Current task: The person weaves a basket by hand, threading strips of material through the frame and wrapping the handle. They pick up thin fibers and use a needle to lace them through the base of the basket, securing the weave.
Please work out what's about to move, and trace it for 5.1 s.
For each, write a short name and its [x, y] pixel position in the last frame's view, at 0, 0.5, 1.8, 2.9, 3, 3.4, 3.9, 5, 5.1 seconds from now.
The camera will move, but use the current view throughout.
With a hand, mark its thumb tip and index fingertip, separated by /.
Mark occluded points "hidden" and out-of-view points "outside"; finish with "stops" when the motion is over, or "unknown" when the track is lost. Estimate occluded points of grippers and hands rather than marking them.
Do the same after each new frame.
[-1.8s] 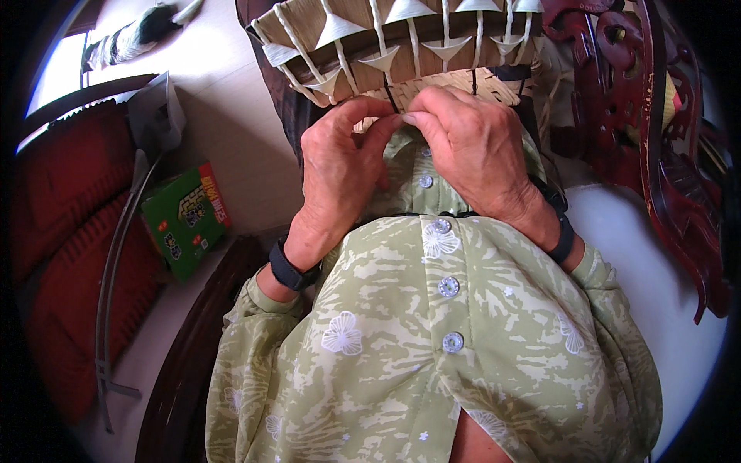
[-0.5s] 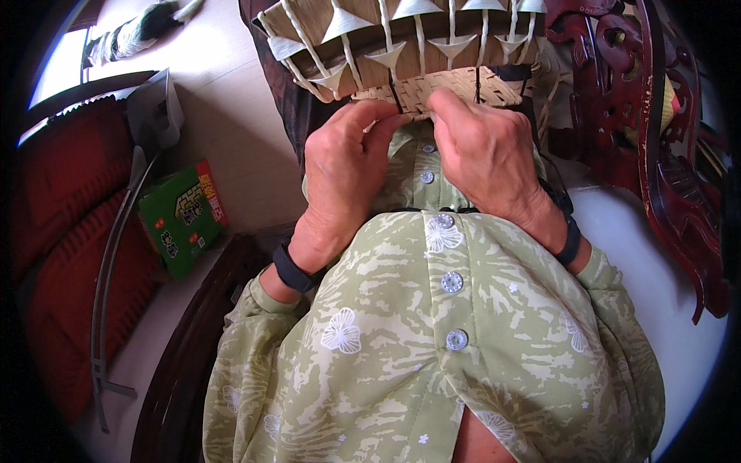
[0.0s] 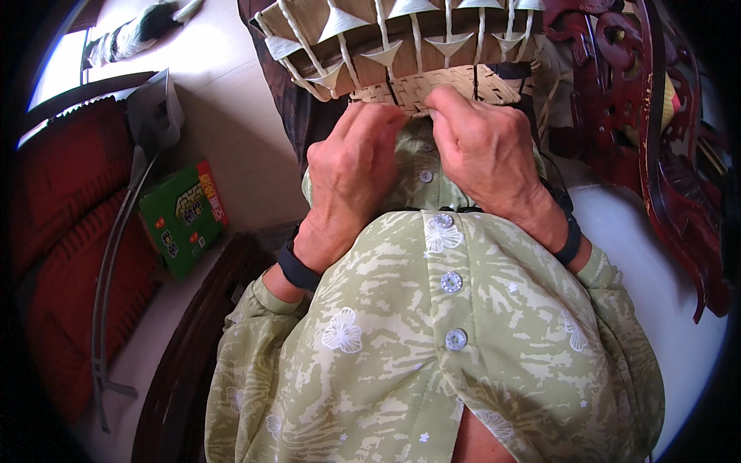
short thin fiber strand: [417, 112] [417, 119] [399, 116] [398, 115] [399, 113] [389, 115] [380, 129] stops
left hand: [398, 121]/[396, 114] [402, 110]/[399, 108] [386, 120]/[387, 105] [377, 121]/[381, 113] [375, 122]/[383, 113] [361, 126]/[379, 114] [370, 119]/[371, 114] [375, 125]/[373, 125] [376, 127]/[374, 127]
right hand: [438, 118]/[445, 112] [431, 133]/[438, 130] [411, 120]/[413, 107] [419, 118]/[420, 111] [423, 106]/[417, 95] [418, 104]/[398, 98] [402, 110]/[388, 95] [396, 109]/[410, 109] [398, 114]/[412, 117]

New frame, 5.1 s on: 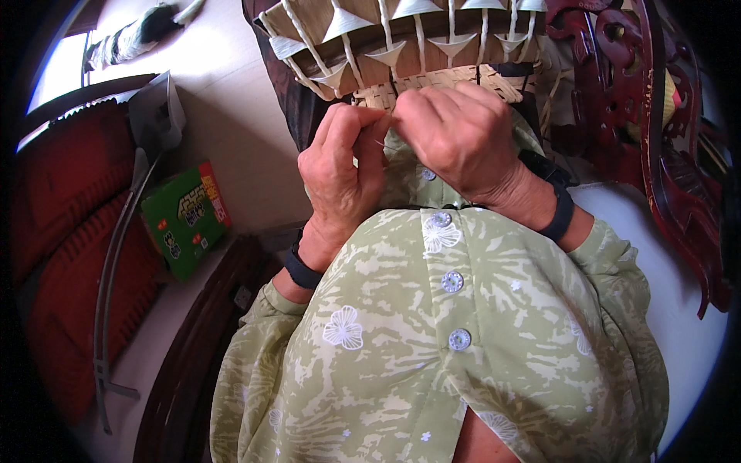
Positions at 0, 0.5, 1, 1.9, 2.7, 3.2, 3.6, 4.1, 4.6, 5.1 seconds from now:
woven basket with wrapped handle: [405, 46] [400, 44] [403, 43] [394, 47] [385, 32] [401, 27] [398, 36] [368, 45] [405, 21] [387, 21]
long thin fiber strand: hidden hidden hidden hidden hidden hidden hidden hidden [507, 57] [633, 96]
left hand: [379, 124]/[377, 123] [361, 134]/[379, 120] [370, 131]/[383, 120] [373, 127]/[379, 123] [343, 141]/[353, 133] [414, 106]/[422, 86] [394, 105]/[400, 98] [368, 142]/[364, 130] [413, 108]/[435, 94] [605, 97]/[603, 42]
right hand: [401, 110]/[414, 113] [413, 90]/[393, 82] [417, 91]/[393, 91] [410, 104]/[402, 105] [395, 132]/[404, 129] [540, 76]/[535, 80] [497, 57]/[491, 61] [476, 47]/[480, 51] [519, 42]/[516, 44] [658, 88]/[655, 83]

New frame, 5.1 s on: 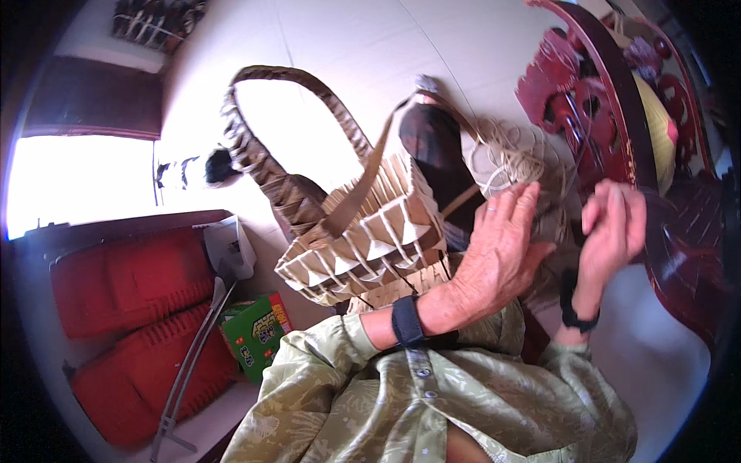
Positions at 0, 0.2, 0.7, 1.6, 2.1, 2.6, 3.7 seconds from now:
long thin fiber strand: [582, 220] [561, 223] [572, 208] [495, 254] [459, 269] [443, 281] [465, 255]
left hand: [542, 245]/[532, 189] [546, 252]/[540, 209] [553, 232]/[548, 223] [496, 258]/[494, 253] [435, 273]/[433, 273] [425, 282]/[433, 288] [436, 295]/[440, 275]
right hand: [612, 190]/[609, 186] [591, 204]/[586, 207] [609, 170]/[605, 181] [499, 259]/[501, 260] [473, 263]/[473, 269] [523, 190]/[519, 189] [488, 238]/[483, 234]

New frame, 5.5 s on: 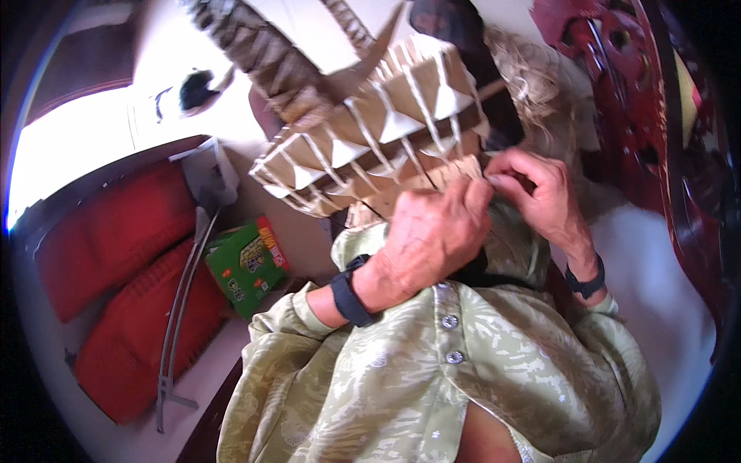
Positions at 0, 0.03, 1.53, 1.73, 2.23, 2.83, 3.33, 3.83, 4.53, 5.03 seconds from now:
long thin fiber strand: [485, 175] [486, 178] [479, 182] [482, 187] [487, 188] [493, 182] [475, 201] [499, 243] [495, 181] [499, 167]
left hand: [475, 205]/[473, 204] [475, 204]/[474, 201] [464, 193]/[472, 178] [462, 191]/[469, 174] [466, 187]/[477, 175] [469, 186]/[472, 177] [464, 195]/[476, 183] [459, 191]/[471, 180] [469, 191]/[473, 181] [467, 192]/[469, 180]
right hand: [494, 176]/[496, 169] [493, 178]/[494, 169] [479, 201]/[486, 168] [485, 185]/[491, 163] [490, 177]/[493, 163] [509, 185]/[507, 181] [485, 207]/[477, 207] [485, 186]/[490, 175] [484, 182]/[486, 173] [491, 178]/[498, 169]

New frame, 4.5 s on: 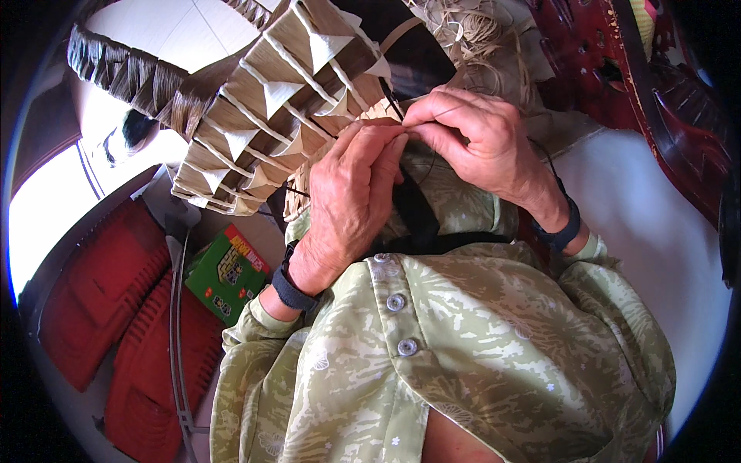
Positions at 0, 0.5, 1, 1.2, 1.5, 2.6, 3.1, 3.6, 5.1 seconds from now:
long thin fiber strand: [426, 125] [428, 108] [423, 90] [429, 103] [418, 105] [419, 96] [468, 109] [395, 135] [474, 256]
left hand: [398, 144]/[400, 131] [398, 146]/[396, 131] [389, 136]/[386, 123] [393, 140]/[390, 126] [389, 138]/[386, 126] [394, 119]/[391, 110] [407, 142]/[410, 129] [396, 170]/[408, 143] [393, 190]/[410, 156]
right hand: [414, 129]/[411, 117] [422, 123]/[427, 111] [431, 132]/[435, 112] [422, 127]/[422, 107] [421, 129]/[425, 119] [402, 140]/[418, 133] [402, 128]/[409, 111] [393, 131]/[385, 102] [409, 118]/[409, 113]

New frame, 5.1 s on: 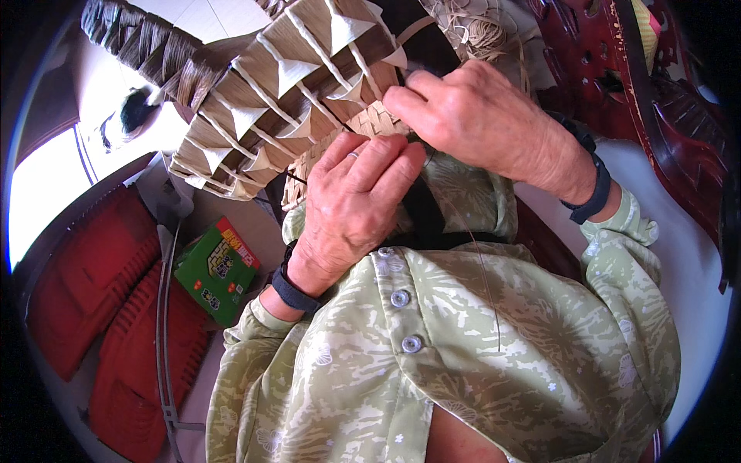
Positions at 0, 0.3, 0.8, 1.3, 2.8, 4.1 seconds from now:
woven basket with wrapped handle: [289, 102] [291, 97] [289, 93] [285, 100] [298, 135] [216, 7]
long thin fiber strand: [477, 252] [470, 242] [410, 155] [422, 226] hidden hidden
left hand: [398, 183]/[417, 148] [398, 166]/[416, 146] [389, 162]/[406, 143] [386, 168]/[408, 148] [172, 217]/[175, 199] [89, 30]/[117, 4]
right hand: [417, 112]/[418, 106] [424, 114]/[431, 109] [419, 146]/[432, 133] [417, 115]/[406, 109] [437, 32]/[436, 37] [498, 6]/[494, 12]

